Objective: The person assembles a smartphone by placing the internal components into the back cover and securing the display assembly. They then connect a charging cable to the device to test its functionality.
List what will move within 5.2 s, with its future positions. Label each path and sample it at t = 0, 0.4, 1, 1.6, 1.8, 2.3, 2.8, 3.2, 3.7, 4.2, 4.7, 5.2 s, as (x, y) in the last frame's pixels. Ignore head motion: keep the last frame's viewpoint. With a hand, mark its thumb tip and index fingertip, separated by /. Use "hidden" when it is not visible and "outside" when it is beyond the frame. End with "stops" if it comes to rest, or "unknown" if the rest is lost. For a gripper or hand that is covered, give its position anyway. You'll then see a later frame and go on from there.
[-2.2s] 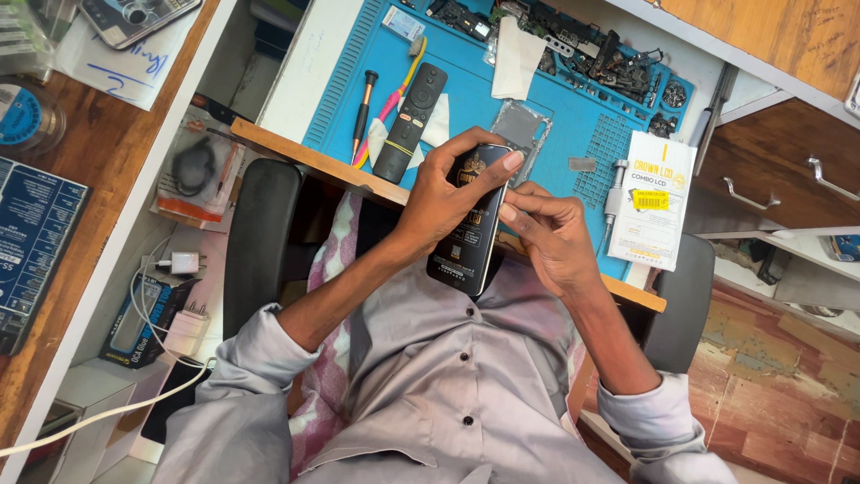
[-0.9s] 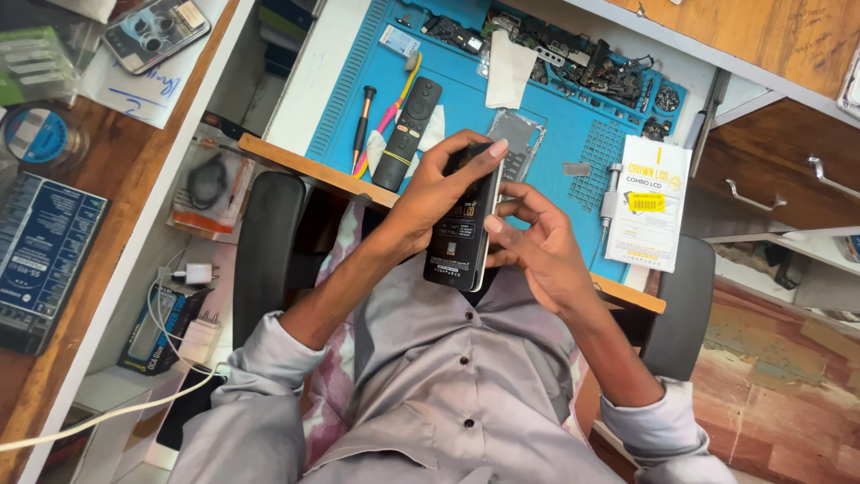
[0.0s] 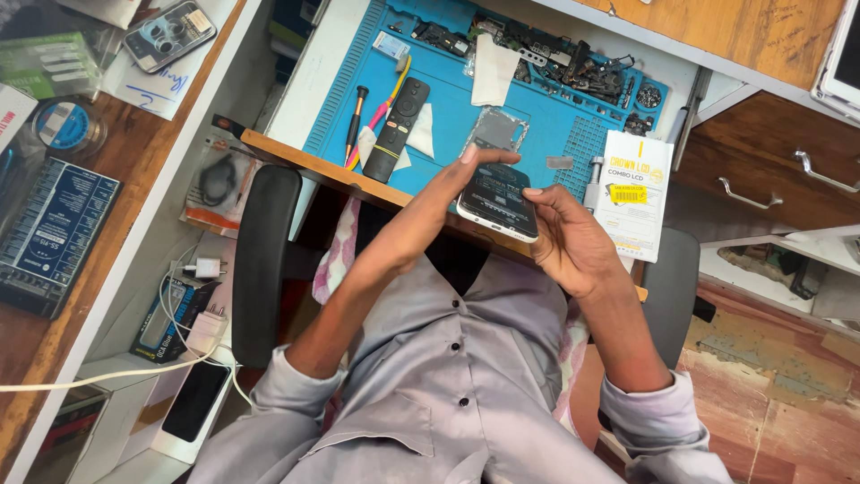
smartphone with black gold-printed display: (500, 199) (512, 213) (511, 212) (498, 201) (498, 201) (504, 212) (517, 194) (507, 192) (509, 190) (522, 179) (542, 166) (551, 168)
white charging cable: (107, 376) (107, 376) (107, 376) (107, 376) (107, 376) (107, 376) (107, 376) (154, 334) (213, 281) (281, 218) (339, 340) (452, 246)
left hand: (469, 145)/(519, 159) (497, 242)/(517, 217) (502, 242)/(513, 243) (533, 265)/(535, 248) (543, 264)/(535, 244) (532, 273)/(543, 225) outside outside unknown
right hand: (537, 192)/(512, 195) (544, 195)/(511, 197) (539, 198)/(513, 199) (531, 202)/(512, 211) (528, 204)/(515, 211) (540, 203)/(518, 197) (545, 191)/(515, 187) (539, 193)/(517, 189) (541, 193)/(516, 186) (553, 185)/(526, 176) (573, 176)/(543, 162) (581, 179)/(556, 158)

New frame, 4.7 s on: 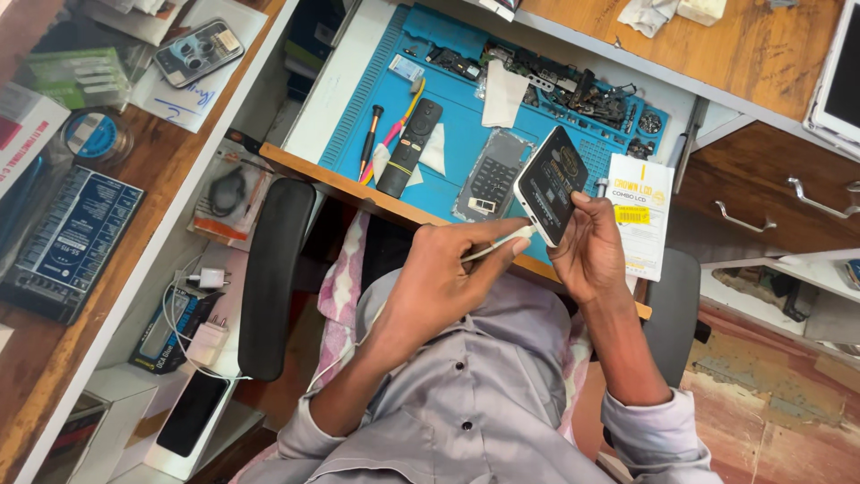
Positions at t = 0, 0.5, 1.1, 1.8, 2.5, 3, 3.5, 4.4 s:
smartphone with black gold-printed display: (552, 186) (561, 187) (571, 181) (581, 176) (566, 190) (530, 223) (528, 225) (521, 206)
white charging cable: (357, 346) (467, 257) (470, 252) (342, 356) (407, 327) (401, 351) (405, 350) (416, 344)
left hand: (523, 245)/(523, 219) (518, 243)/(518, 217) (507, 237)/(507, 218) (512, 231)/(514, 214) (511, 243)/(506, 213) (509, 245)/(505, 193) (513, 244)/(505, 200) (529, 263)/(502, 146)
right hand: (582, 195)/(553, 182) (589, 197)/(565, 178) (593, 198)/(582, 168) (594, 197)/(584, 169) (600, 201)/(575, 179) (558, 217)/(535, 210) (547, 217)/(529, 211) (563, 205)/(530, 200)

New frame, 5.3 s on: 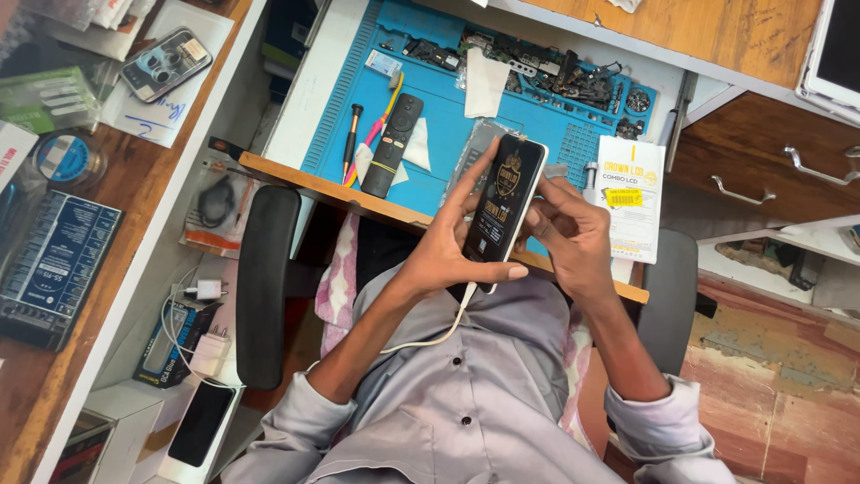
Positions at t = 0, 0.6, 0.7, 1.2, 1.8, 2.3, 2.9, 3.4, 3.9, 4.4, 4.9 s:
smartphone with black gold-printed display: (503, 207) (510, 215) (513, 214) (516, 230) (523, 231) (532, 237) (518, 240) (516, 241) (529, 241) (529, 238) (495, 219)
white charging cable: (406, 346) (413, 350) (413, 349) (412, 353) (412, 351) (415, 348) (423, 360) (424, 361) (421, 358) (416, 357) (418, 367)
left hand: (520, 273)/(495, 144) (523, 275)/(497, 151) (524, 275)/(498, 152) (508, 287)/(518, 169) (512, 291)/(524, 170) (526, 298)/(531, 171) (490, 273)/(535, 211) (494, 278)/(536, 200) (518, 293)/(535, 184) (535, 293)/(526, 172) (469, 240)/(512, 198)
right hand: (527, 214)/(527, 170) (537, 212)/(546, 158) (537, 213)/(557, 151) (522, 223)/(561, 174) (535, 214)/(578, 182) (531, 227)/(592, 197) (523, 229)/(569, 184) (521, 235)/(569, 186) (525, 237)/(565, 183) (562, 203)/(592, 173) (513, 223)/(517, 191)

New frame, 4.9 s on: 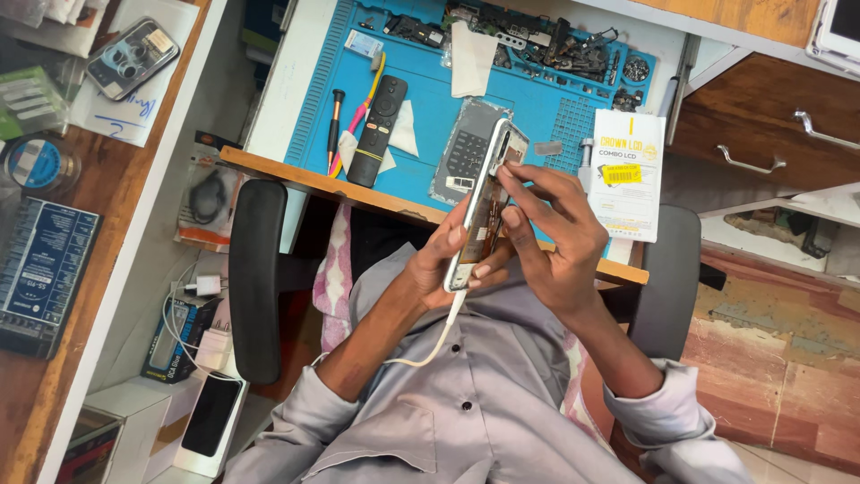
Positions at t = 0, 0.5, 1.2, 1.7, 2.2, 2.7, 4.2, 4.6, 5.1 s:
smartphone with black gold-printed display: (484, 206) (482, 184) (482, 189) (479, 202) (468, 205) (474, 210) (489, 226) stops
white charging cable: (407, 362) (404, 335) (409, 324) (310, 359) (412, 325) (409, 328) (425, 339) stops
left hand: (456, 230)/(502, 182) (517, 232)/(445, 112) (518, 239)/(441, 122) (510, 248)/(474, 152) (507, 245)/(464, 143) (514, 260)/(478, 136) (525, 280)/(495, 150) stops
right hand: (502, 210)/(505, 176) (517, 193)/(514, 168) (520, 208)/(518, 185) (519, 221)/(518, 206) (510, 225)/(500, 200) (507, 226)/(497, 206) (521, 237)/(523, 222) stops

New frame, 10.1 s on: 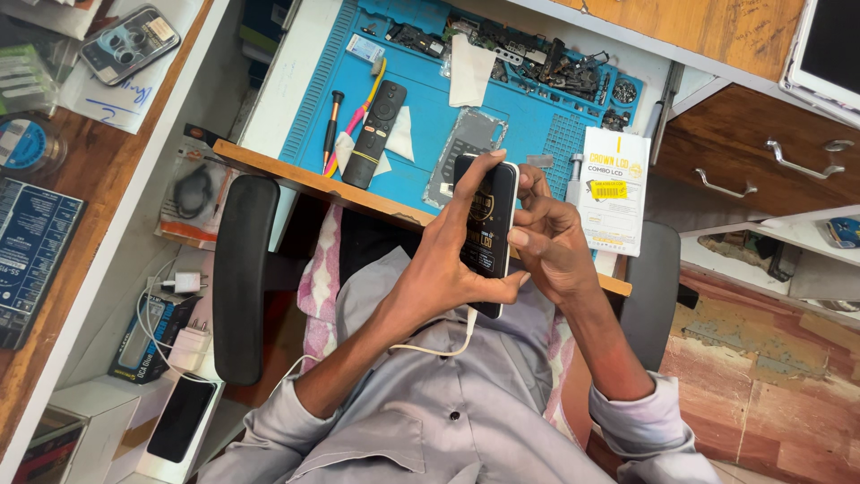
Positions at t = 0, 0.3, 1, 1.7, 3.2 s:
right hand: (511, 237)/(518, 224) (511, 231)/(519, 226) (522, 231)/(502, 174) stops

